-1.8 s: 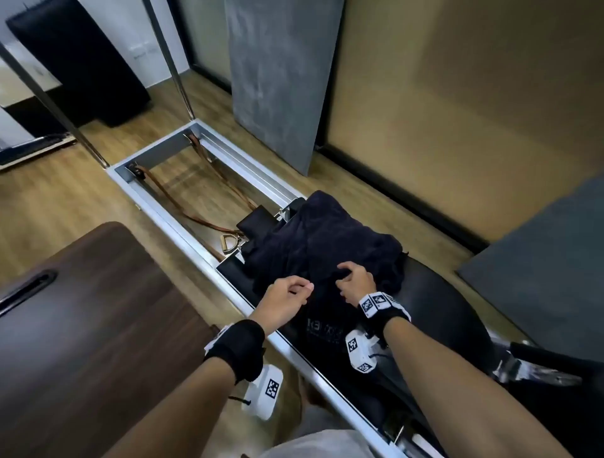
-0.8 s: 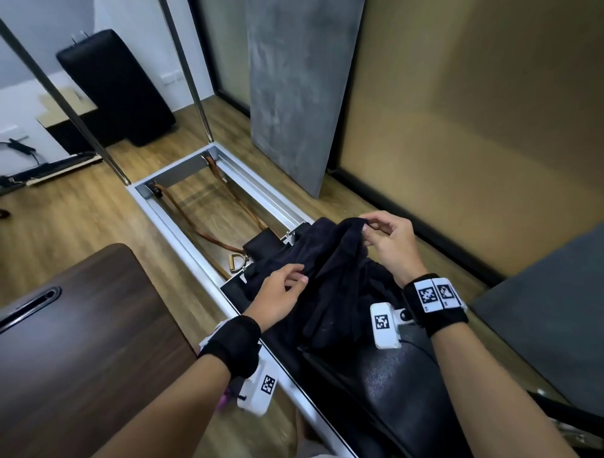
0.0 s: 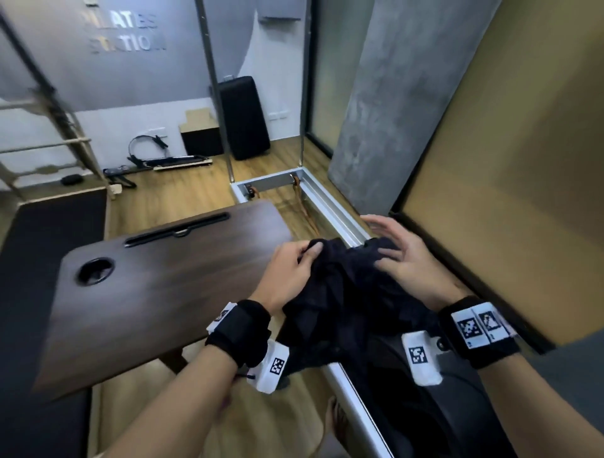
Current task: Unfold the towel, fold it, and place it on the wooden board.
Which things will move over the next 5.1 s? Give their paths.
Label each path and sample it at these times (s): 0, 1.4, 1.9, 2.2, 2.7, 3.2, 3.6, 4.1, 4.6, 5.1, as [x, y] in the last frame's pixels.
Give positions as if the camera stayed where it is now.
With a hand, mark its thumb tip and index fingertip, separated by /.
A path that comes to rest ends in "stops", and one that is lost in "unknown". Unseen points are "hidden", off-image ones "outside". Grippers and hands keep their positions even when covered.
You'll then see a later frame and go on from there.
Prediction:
dark navy towel with logo: [335, 297] [162, 336] [187, 325] [174, 316] [181, 319] [193, 287] [202, 271] [201, 267] [193, 274] [195, 282]
left hand: [319, 243]/[314, 266] [204, 308]/[160, 282] [95, 273]/[102, 279] [122, 280]/[107, 271] [95, 301]/[109, 286] [90, 234]/[100, 238] [119, 238]/[126, 245] [127, 233]/[121, 235] [144, 292]/[141, 305] [148, 330]/[133, 350]
right hand: [377, 265]/[359, 224] [204, 234]/[192, 240] [254, 204]/[261, 209] [271, 207]/[266, 218] [278, 213]/[270, 222] [265, 197]/[266, 205] [246, 205]/[248, 210] [239, 206]/[243, 204] [257, 260]/[264, 268] [276, 288]/[285, 293]

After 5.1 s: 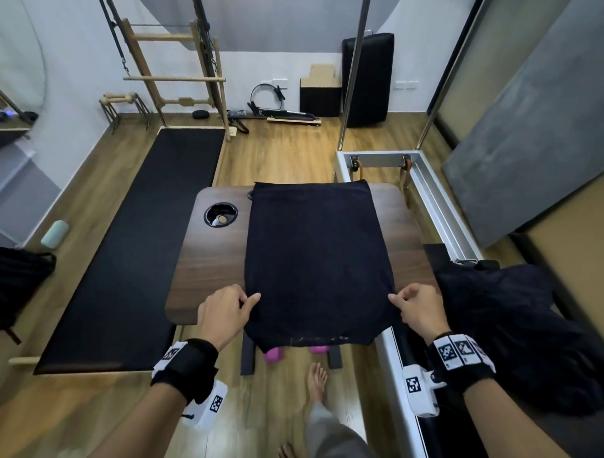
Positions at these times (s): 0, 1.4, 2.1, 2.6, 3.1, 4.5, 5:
dark navy towel with logo: [318, 264] [312, 245] [311, 254] [310, 225] [312, 220] [319, 166] [323, 194]
left hand: [259, 291]/[243, 305] [254, 252]/[246, 251] [258, 319]/[265, 304] [251, 224]/[253, 224] [257, 177]/[255, 178] [225, 117]/[221, 121] [199, 83]/[190, 88]
right hand: [388, 293]/[398, 304] [386, 260]/[392, 248] [369, 323]/[370, 296] [384, 258]/[381, 252] [367, 179]/[370, 178] [431, 123]/[438, 128] [468, 87]/[468, 99]

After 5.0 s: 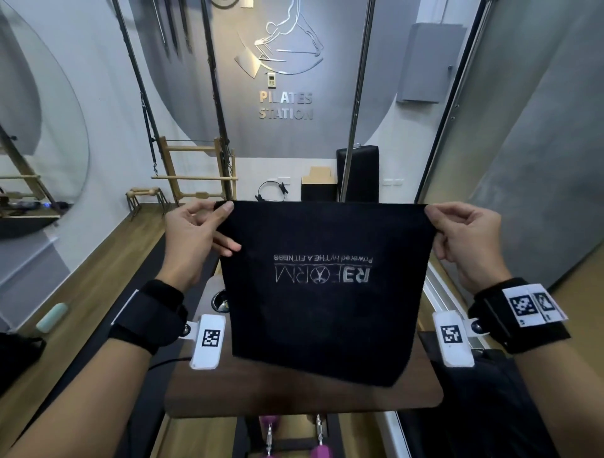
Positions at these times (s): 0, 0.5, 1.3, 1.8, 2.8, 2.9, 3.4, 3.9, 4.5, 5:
dark navy towel with logo: [321, 288] [317, 250] [316, 344] [318, 347] [315, 341] [313, 341] [312, 341] [311, 336] [313, 305] [311, 303]
left hand: [230, 207]/[222, 209] [231, 235]/[233, 232] [287, 317]/[283, 315] [323, 334]/[315, 290] [320, 326]/[310, 287] [313, 324]/[304, 292] [279, 423]/[278, 366] [251, 387]/[263, 379] [272, 276]/[270, 277] [318, 310]/[314, 317]
right hand: [425, 210]/[427, 218] [417, 240]/[414, 243] [381, 313]/[380, 319] [354, 290]/[360, 293] [384, 289]/[386, 283] [375, 300]/[376, 296] [349, 429]/[344, 381] [377, 388]/[364, 383] [360, 282]/[360, 282] [356, 296]/[350, 297]

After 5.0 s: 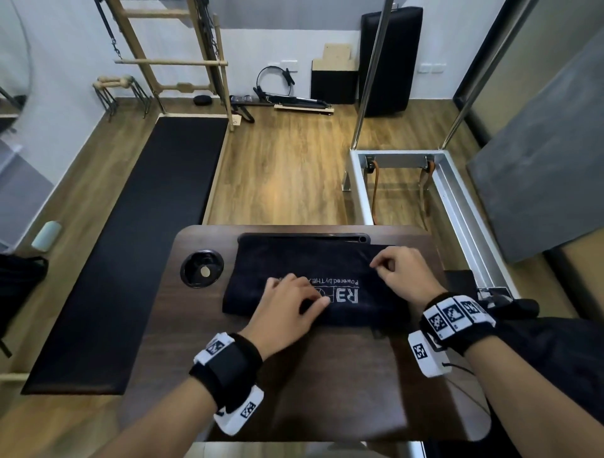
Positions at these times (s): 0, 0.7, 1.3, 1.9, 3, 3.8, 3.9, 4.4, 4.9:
dark navy towel with logo: [316, 281] [312, 336] [311, 348] [309, 341] [309, 331] [307, 317] [307, 317] [306, 308] [308, 292]
left hand: [325, 300]/[320, 302] [302, 406]/[295, 352] [268, 420]/[273, 419] [274, 381]/[274, 391] [291, 365]/[278, 364] [287, 336]/[284, 345] [289, 333]/[285, 335] [282, 318]/[279, 314] [288, 301]/[281, 279]
right hand: [380, 269]/[372, 271] [352, 427]/[332, 407] outside/[332, 420] [348, 406]/[334, 403] [335, 389]/[327, 378] [323, 372]/[317, 349] [327, 358]/[318, 342] [314, 343]/[323, 317] [339, 302]/[329, 297]

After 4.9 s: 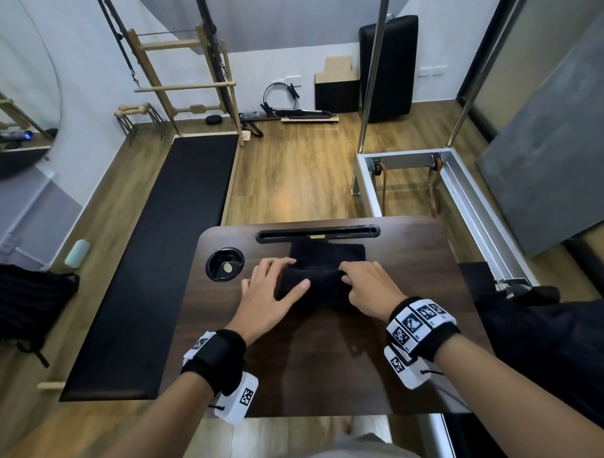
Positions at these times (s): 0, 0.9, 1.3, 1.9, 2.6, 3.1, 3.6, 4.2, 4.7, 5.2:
dark navy towel with logo: [323, 276] [326, 247] [329, 247] [268, 242] [235, 236] [231, 237] stops
left hand: [304, 283]/[297, 265] [307, 228]/[298, 243] [307, 232]/[293, 242] [239, 223]/[233, 231] [209, 221]/[208, 240] [201, 224]/[199, 245] [197, 231]/[205, 245] [216, 225]/[218, 243] [435, 304]/[419, 314] outside
right hand: [352, 284]/[343, 281] [341, 234]/[358, 238] [353, 229]/[360, 251] [289, 228]/[295, 238] [260, 226]/[274, 232] [256, 227]/[267, 242] [256, 229]/[263, 246] [290, 239]/[294, 246] [459, 329]/[448, 332] outside

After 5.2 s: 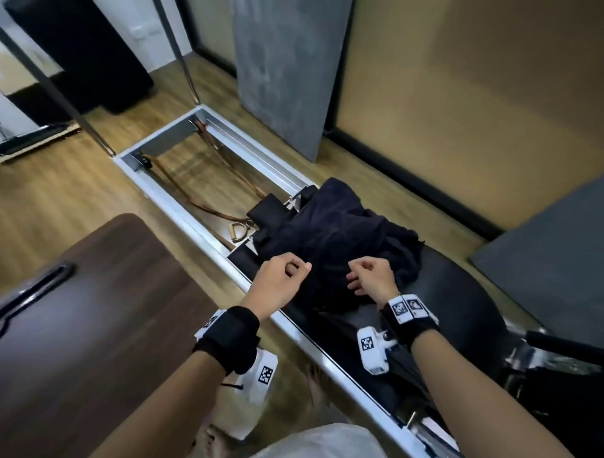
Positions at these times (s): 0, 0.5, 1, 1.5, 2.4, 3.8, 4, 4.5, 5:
dark navy towel with logo: [330, 246] [341, 234] [341, 241] [346, 250] outside outside outside outside [106, 363]
left hand: [309, 264]/[305, 273] [326, 254]/[324, 261] [331, 240]/[325, 238] [329, 238]/[318, 239] outside outside outside outside outside
right hand: [353, 267]/[348, 271] [350, 239]/[352, 250] [369, 196]/[364, 206] [383, 188]/[364, 196] outside outside outside [51, 365]/[84, 359] [80, 231]/[90, 239]

